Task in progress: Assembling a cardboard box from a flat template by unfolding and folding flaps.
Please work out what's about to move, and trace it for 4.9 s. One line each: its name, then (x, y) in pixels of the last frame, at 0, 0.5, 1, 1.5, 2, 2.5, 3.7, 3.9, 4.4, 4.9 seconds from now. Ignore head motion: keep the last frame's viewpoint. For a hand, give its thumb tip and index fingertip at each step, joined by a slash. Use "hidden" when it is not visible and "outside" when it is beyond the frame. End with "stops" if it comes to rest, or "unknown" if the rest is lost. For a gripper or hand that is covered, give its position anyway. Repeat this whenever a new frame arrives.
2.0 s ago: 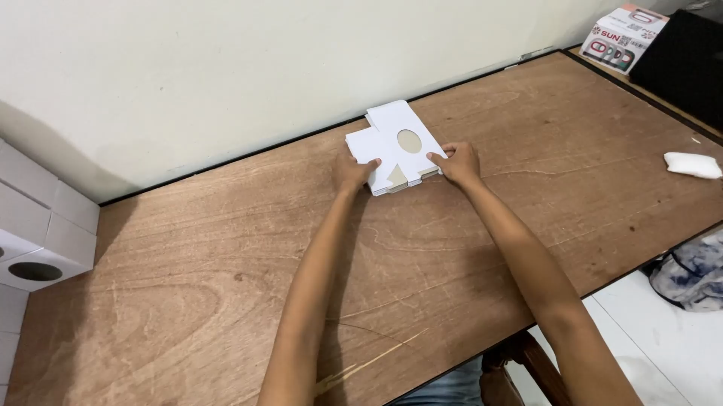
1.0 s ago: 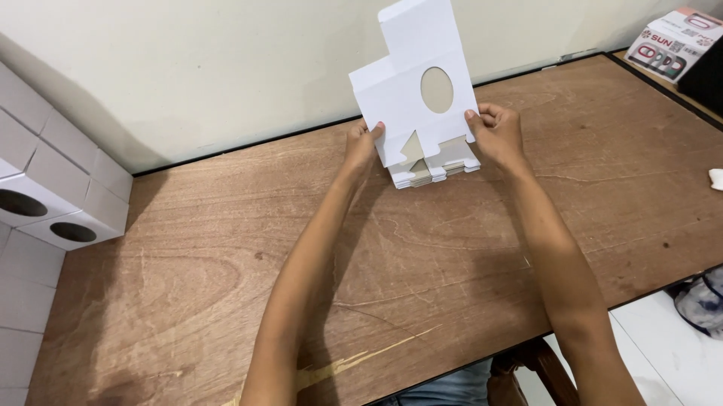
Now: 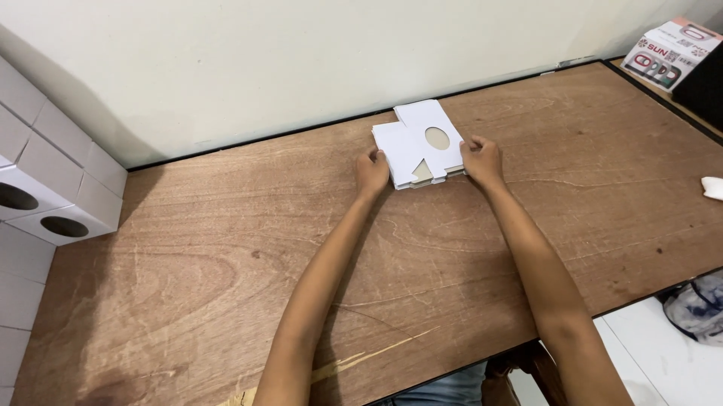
white cardboard box template with oval window: (419, 141) (419, 142) (420, 141) (421, 142) (422, 141) (422, 142) (328, 94) (269, 101) (258, 114) (278, 106)
left hand: (384, 150)/(379, 148) (384, 153)/(378, 151) (397, 157)/(386, 151) (398, 161)/(387, 150) (397, 161)/(383, 151) (396, 162)/(385, 153) (285, 91)/(279, 88) (209, 120)/(238, 126) (275, 230)/(259, 136) (295, 258)/(215, 123)
right hand: (461, 144)/(472, 138) (459, 141)/(472, 139) (456, 144)/(469, 141) (454, 147)/(465, 141) (455, 148)/(466, 142) (453, 148)/(464, 142) (383, 112)/(406, 85) (316, 138)/(340, 90) (260, 238)/(270, 103) (295, 248)/(285, 122)

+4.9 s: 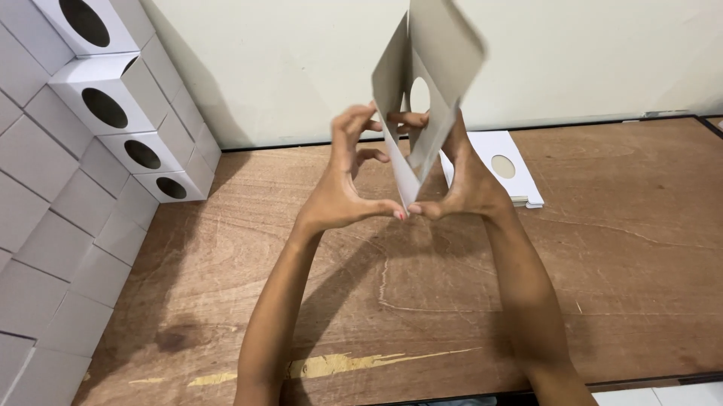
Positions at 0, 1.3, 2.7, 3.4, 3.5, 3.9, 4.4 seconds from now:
white cardboard box template with oval window: (420, 101) (399, 131) (409, 133) (409, 117) (410, 117) (406, 109) (414, 104)
left hand: (406, 221)/(368, 108) (320, 114)/(340, 137) (324, 116)/(350, 106) (333, 107)/(339, 77) (337, 113)/(348, 87) (328, 104)/(344, 91) (329, 117)/(350, 121)
right hand: (404, 215)/(418, 115) (408, 133)/(438, 120) (475, 100)/(479, 125) (467, 106)/(455, 116) (468, 103)/(453, 113) (457, 120)/(446, 122) (464, 120)/(458, 121)

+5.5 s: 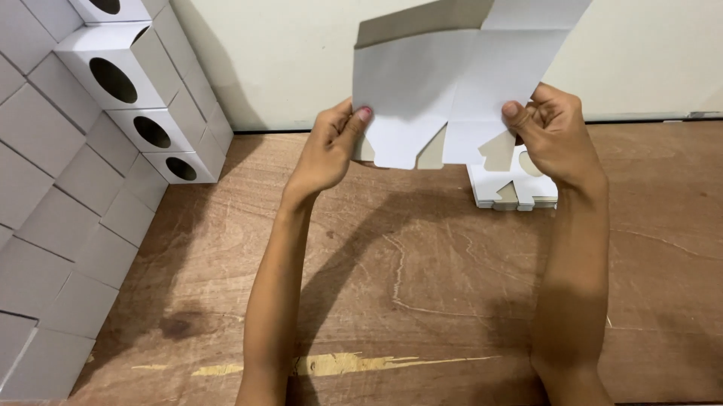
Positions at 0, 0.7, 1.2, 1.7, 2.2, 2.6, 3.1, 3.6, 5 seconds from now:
white cardboard box template with oval window: (452, 79) (389, 92) (390, 96) (415, 97) (474, 65) (499, 83) (434, 77) (375, 63) (416, 118)
left hand: (368, 111)/(365, 136) (417, 118)/(354, 81) (378, 89)/(384, 102) (374, 101)/(410, 111) (443, 163)/(383, 61) (417, 154)/(416, 109) (383, 129)/(361, 86) (353, 107)/(354, 108) (417, 146)/(341, 52)
right hand: (504, 102)/(527, 125) (433, 134)/(419, 86) (418, 194)/(430, 96) (444, 188)/(469, 82) (479, 120)/(519, 65) (521, 109)/(515, 90) (462, 111)/(459, 106) (417, 135)/(442, 113) (440, 119)/(443, 125)

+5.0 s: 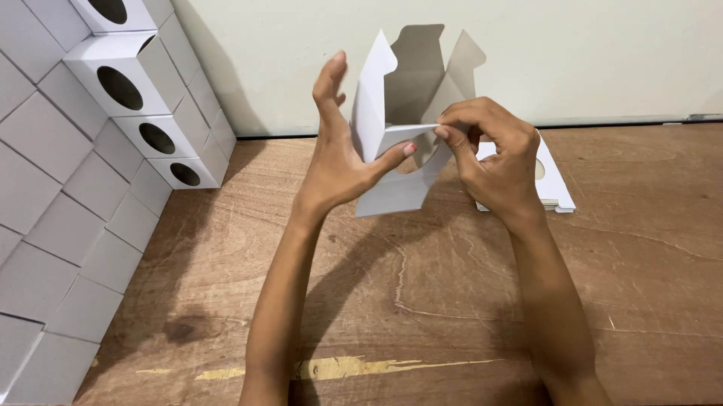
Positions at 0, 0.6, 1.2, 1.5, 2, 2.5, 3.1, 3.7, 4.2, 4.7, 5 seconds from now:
white cardboard box template with oval window: (413, 122) (428, 142) (398, 127) (402, 139) (401, 144) (411, 156) (418, 153) (427, 165) (431, 164) (428, 158) (428, 157)
left hand: (415, 149)/(339, 58) (417, 187)/(403, 99) (397, 133)/(358, 78) (411, 161)/(379, 92) (393, 161)/(372, 92) (406, 213)/(391, 93) (418, 187)/(409, 96) (423, 203)/(418, 105) (426, 196)/(436, 112) (420, 176)/(414, 164) (417, 173)/(414, 164)
right hand: (438, 122)/(440, 128) (440, 191)/(428, 134) (424, 153)/(428, 140) (438, 137)/(440, 134) (422, 188)/(418, 150) (426, 195)/(422, 155) (419, 190)/(423, 160) (428, 179)/(433, 173) (434, 164)/(441, 169) (438, 155)/(442, 155) (440, 159)/(439, 153)

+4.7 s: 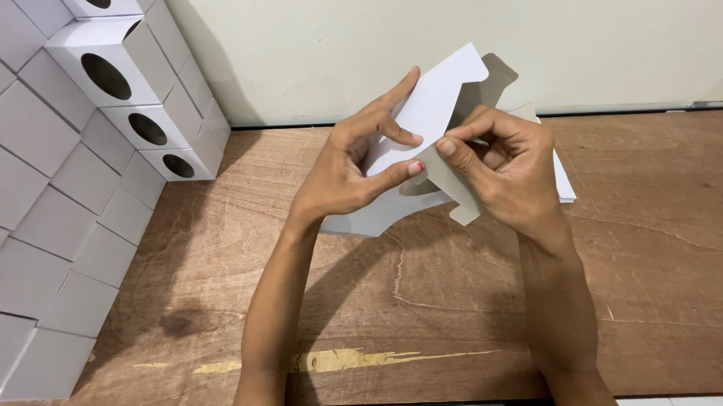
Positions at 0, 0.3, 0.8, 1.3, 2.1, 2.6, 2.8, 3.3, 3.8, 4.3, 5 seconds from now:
white cardboard box template with oval window: (429, 147) (428, 145) (427, 143) (419, 140) (416, 139) (407, 135) (402, 131) (404, 148) (399, 158) (393, 146) (400, 137)
left hand: (421, 165)/(414, 153) (418, 162)/(414, 152) (413, 157)/(410, 149) (404, 155)/(400, 145) (402, 152)/(397, 139) (391, 146)/(383, 134) (382, 140)/(374, 128) (388, 150)/(386, 82) (393, 132)/(394, 104) (384, 125)/(379, 92) (391, 152)/(342, 42)
right hand: (439, 143)/(443, 143) (441, 148)/(440, 141) (438, 144)/(444, 144) (441, 147)/(449, 147) (445, 148)/(451, 145) (446, 149)/(452, 148) (444, 149)/(449, 142) (446, 152)/(448, 158) (443, 164)/(442, 156) (440, 161)/(436, 142) (442, 164)/(457, 159)

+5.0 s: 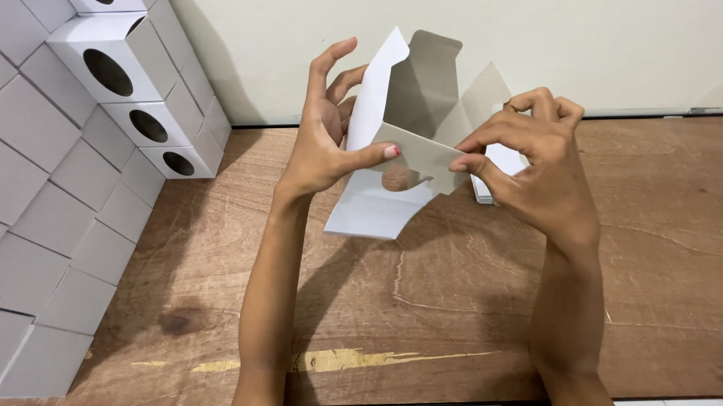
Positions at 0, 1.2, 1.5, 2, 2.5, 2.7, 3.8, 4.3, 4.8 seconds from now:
white cardboard box template with oval window: (407, 138) (462, 81) (461, 79) (468, 91) (426, 100) (408, 98) (409, 107) (420, 117) (427, 108)
left hand: (398, 152)/(350, 42) (434, 135)/(386, 76) (435, 127)/(402, 79) (395, 102)/(372, 89) (394, 107)/(394, 82) (387, 106)/(388, 86) (427, 138)/(416, 126) (427, 141)/(421, 129) (422, 134)/(415, 102)
right hand: (447, 165)/(462, 160) (470, 116)/(481, 106) (487, 111)/(500, 86) (497, 93)/(513, 58) (471, 101)/(483, 64) (455, 141)/(462, 73) (439, 134)/(452, 124) (448, 130)/(447, 124) (451, 113)/(449, 121)

